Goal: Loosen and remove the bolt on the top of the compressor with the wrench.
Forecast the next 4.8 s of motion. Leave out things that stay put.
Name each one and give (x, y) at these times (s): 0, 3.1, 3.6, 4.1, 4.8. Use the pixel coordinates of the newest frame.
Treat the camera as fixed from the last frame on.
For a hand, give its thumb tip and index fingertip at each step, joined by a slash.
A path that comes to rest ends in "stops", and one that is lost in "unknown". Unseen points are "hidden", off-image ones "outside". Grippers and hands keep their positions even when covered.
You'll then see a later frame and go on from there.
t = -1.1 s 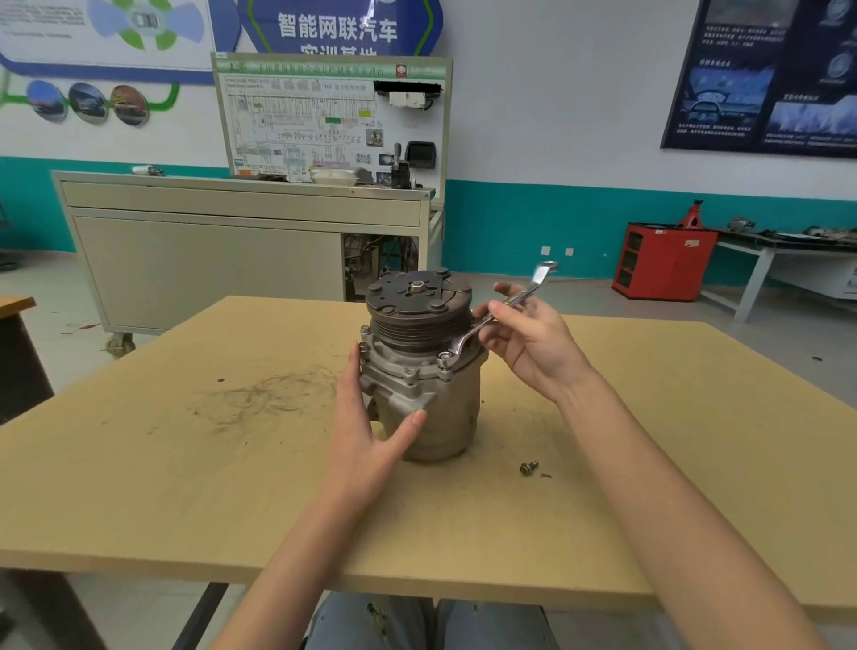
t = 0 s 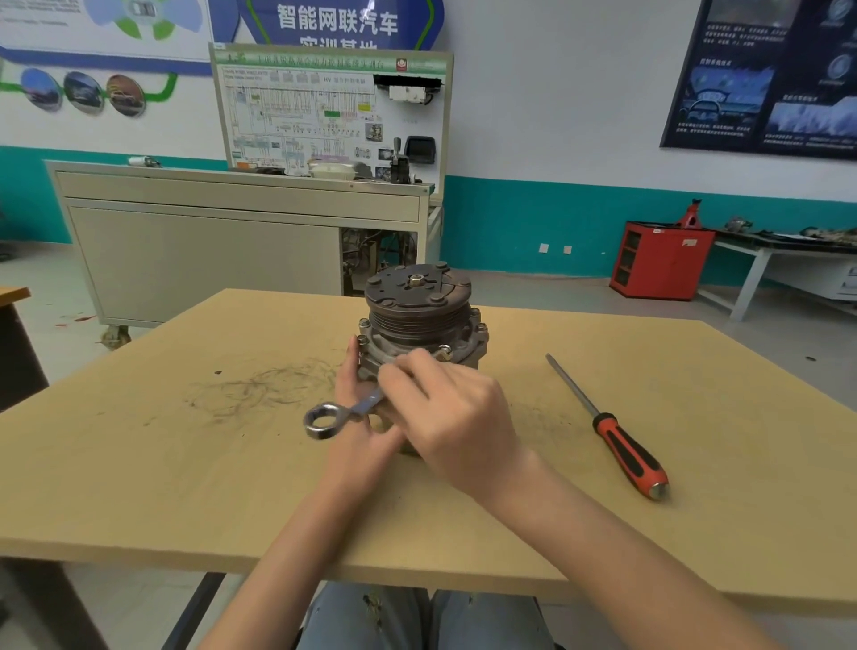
silver ring wrench: (379, 395) hidden (422, 406) (507, 393) (518, 284)

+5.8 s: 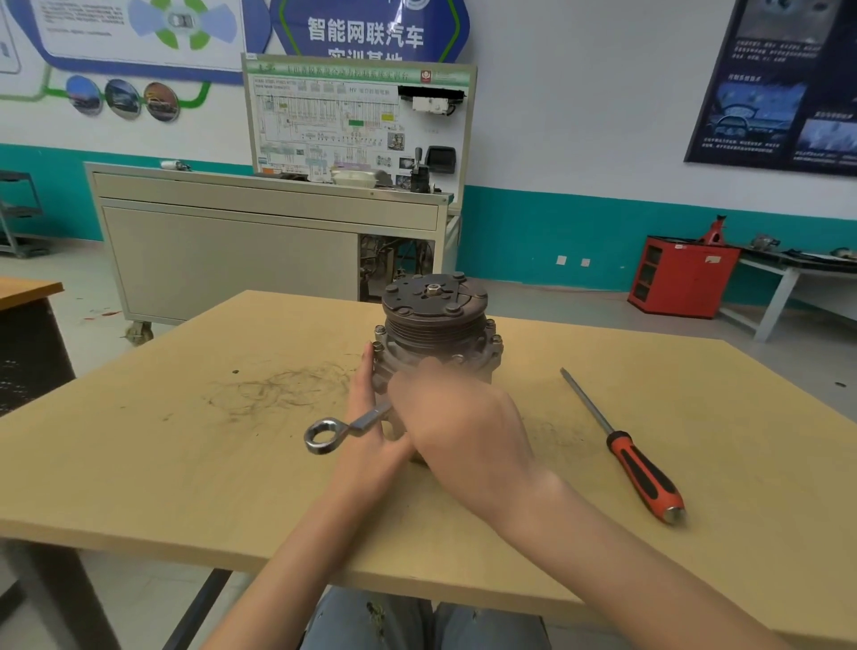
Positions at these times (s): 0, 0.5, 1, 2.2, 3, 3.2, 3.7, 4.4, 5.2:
silver ring wrench: (386, 406) (523, 329) (569, 286) (511, 319) (376, 408) (396, 406) (515, 327) (384, 407) (522, 323)
grey metal compressor with pulley: (437, 351) (435, 369) (436, 370) (436, 369) (436, 354) (435, 357) (435, 369) (436, 351) (435, 369)
left hand: (429, 408)/(387, 359) (435, 411)/(369, 339) (439, 407)/(371, 340) (435, 410)/(369, 339) (431, 406)/(378, 344) (438, 410)/(377, 339) (437, 411)/(370, 337) (431, 412)/(381, 350) (437, 408)/(368, 340)
right hand: (427, 377)/(412, 389) (520, 320)/(519, 318) (545, 273)/(531, 288) (509, 308)/(494, 316) (414, 367)/(404, 372) (420, 371)/(425, 376) (512, 316)/(496, 323) (415, 367)/(409, 372) (515, 316)/(511, 310)

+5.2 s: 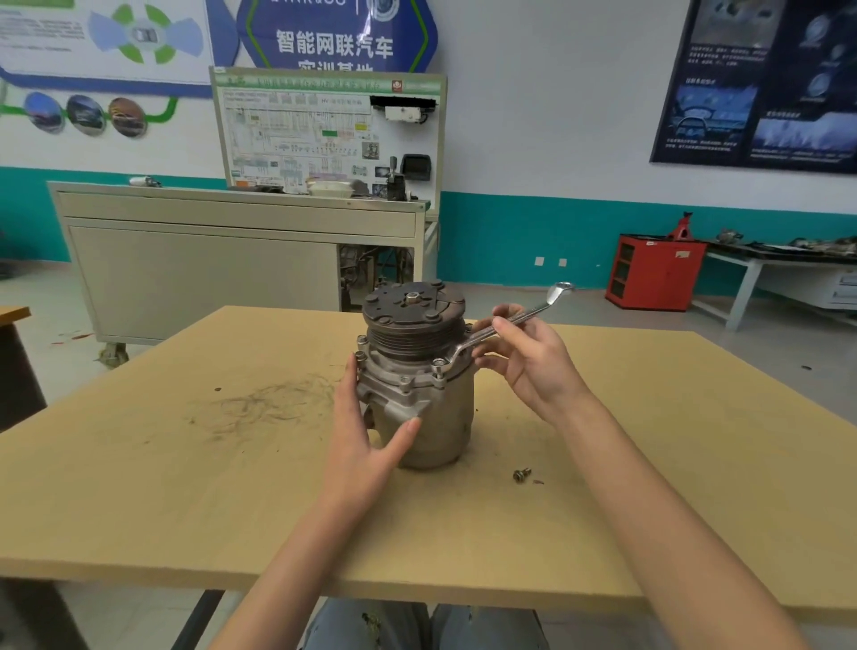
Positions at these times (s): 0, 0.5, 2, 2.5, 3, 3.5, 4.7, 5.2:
silver ring wrench: (499, 326) (527, 290) (495, 326) (377, 379) (496, 390) (526, 271) (472, 358) (465, 348)
grey metal compressor with pulley: (418, 375) (418, 375) (418, 376) (417, 344) (418, 374) stops
left hand: (422, 413)/(351, 350) (422, 414)/(351, 349) (419, 416)/(352, 350) (420, 415)/(375, 362) (417, 416)/(361, 353) (421, 416)/(353, 350) stops
right hand: (493, 319)/(488, 314) (505, 282)/(499, 289) (511, 307)/(499, 310) (397, 365)/(399, 367) (460, 362)/(450, 369) (547, 250)/(527, 262) (424, 364)/(440, 358) (426, 351)/(446, 355)

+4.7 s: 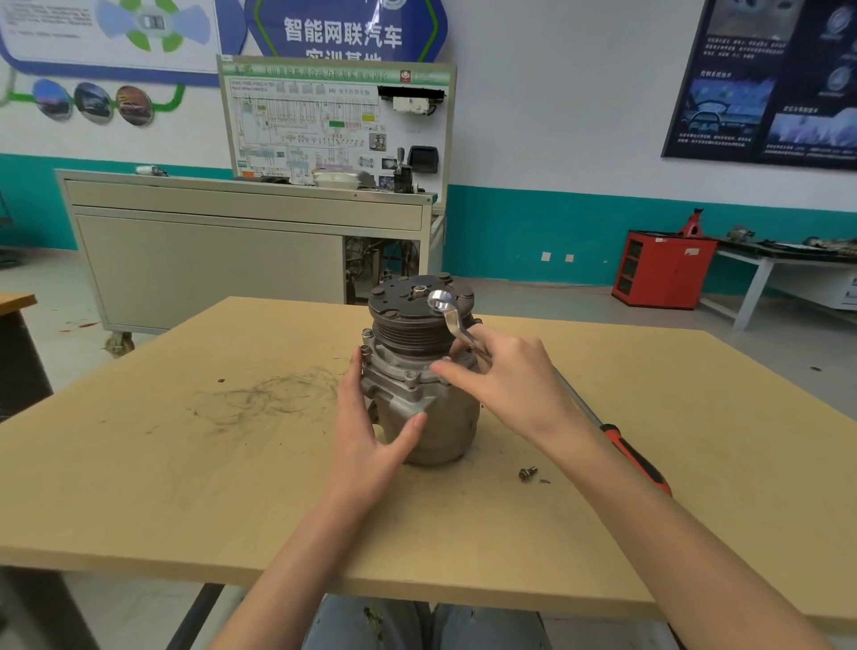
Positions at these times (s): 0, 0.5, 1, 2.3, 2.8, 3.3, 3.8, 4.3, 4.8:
silver ring wrench: (479, 354) (473, 344) (540, 270) (340, 394) (438, 364) (528, 336) (523, 288) (470, 357) (509, 312)
right hand: (430, 359)/(446, 353) (433, 346)/(453, 350) (551, 213)/(512, 262) (370, 382)/(375, 397) unknown

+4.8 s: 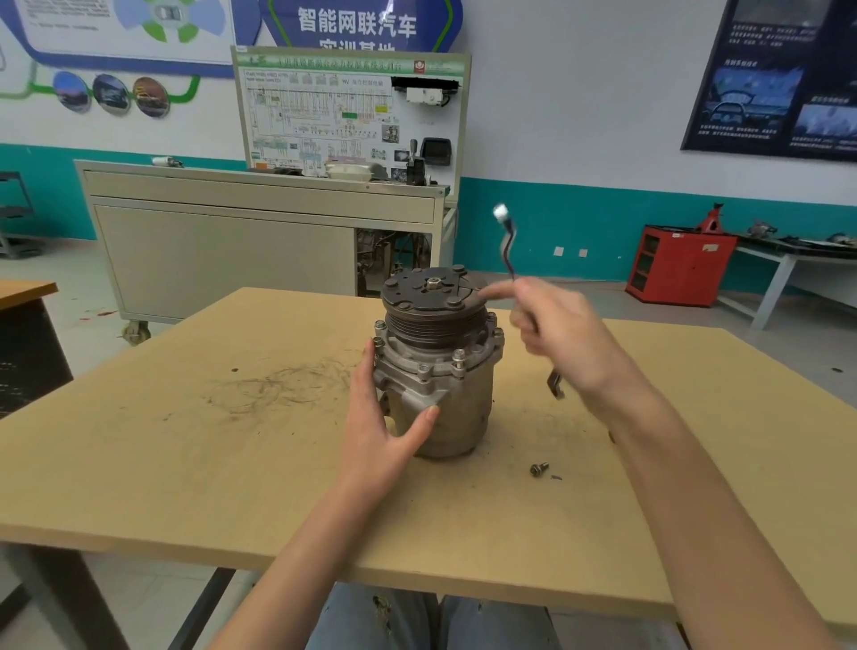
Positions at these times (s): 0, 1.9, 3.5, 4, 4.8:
silver ring wrench: (525, 306) (483, 446) (368, 402) (388, 402) (522, 311)
right hand: (504, 279)/(473, 296) (461, 455)/(455, 452) (395, 389)/(385, 400) (425, 364)/(396, 380) (536, 301)/(528, 293)

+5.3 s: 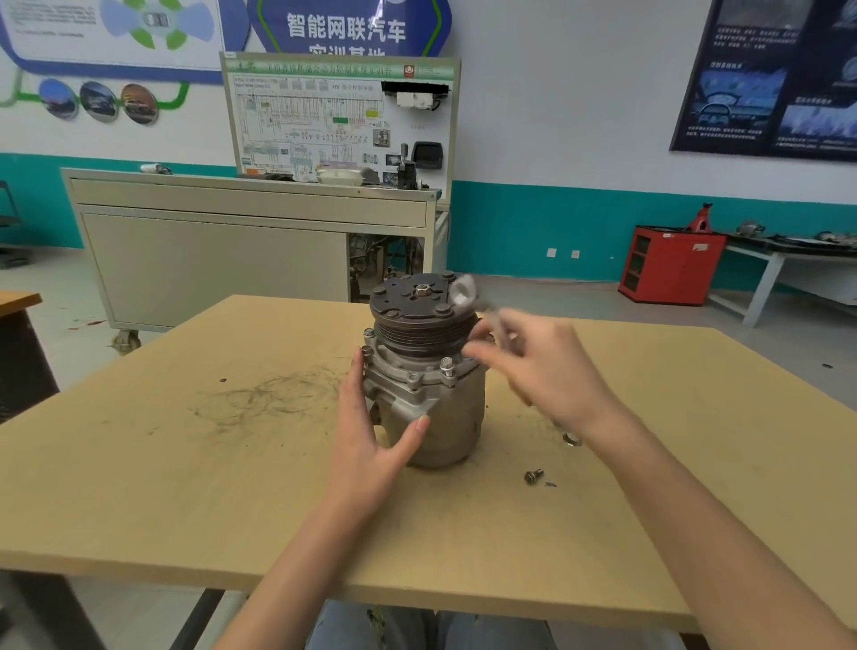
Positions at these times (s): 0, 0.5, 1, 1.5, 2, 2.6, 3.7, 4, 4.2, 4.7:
silver ring wrench: (510, 348) (568, 357) (578, 450) (603, 304) (551, 275) (388, 349) (535, 304) (490, 306) (501, 297) (426, 362)
grey metal compressor with pulley: (427, 371) (427, 371) (428, 367) (427, 369) (427, 370) (421, 354) (428, 369) (429, 368) (427, 367) (425, 358)
steel hex bolt: (447, 367) (522, 359) (546, 460) (537, 461) stops
left hand: (429, 412)/(359, 343) (447, 413)/(358, 341) (402, 401)/(366, 325) (426, 409)/(368, 342) (423, 412)/(367, 343) (427, 412)/(377, 355) (446, 356)/(374, 309) (448, 360)/(370, 306) (430, 373)/(350, 305) (425, 381)/(350, 315)
right hand: (462, 342)/(472, 353) (513, 346)/(521, 350) (536, 444)/(562, 454) (608, 278)/(574, 301) (521, 270)/(522, 276) (408, 338)/(403, 344) (540, 291)/(522, 302) (483, 293)/(476, 312) (507, 269)/(496, 288) (435, 340)/(437, 347)

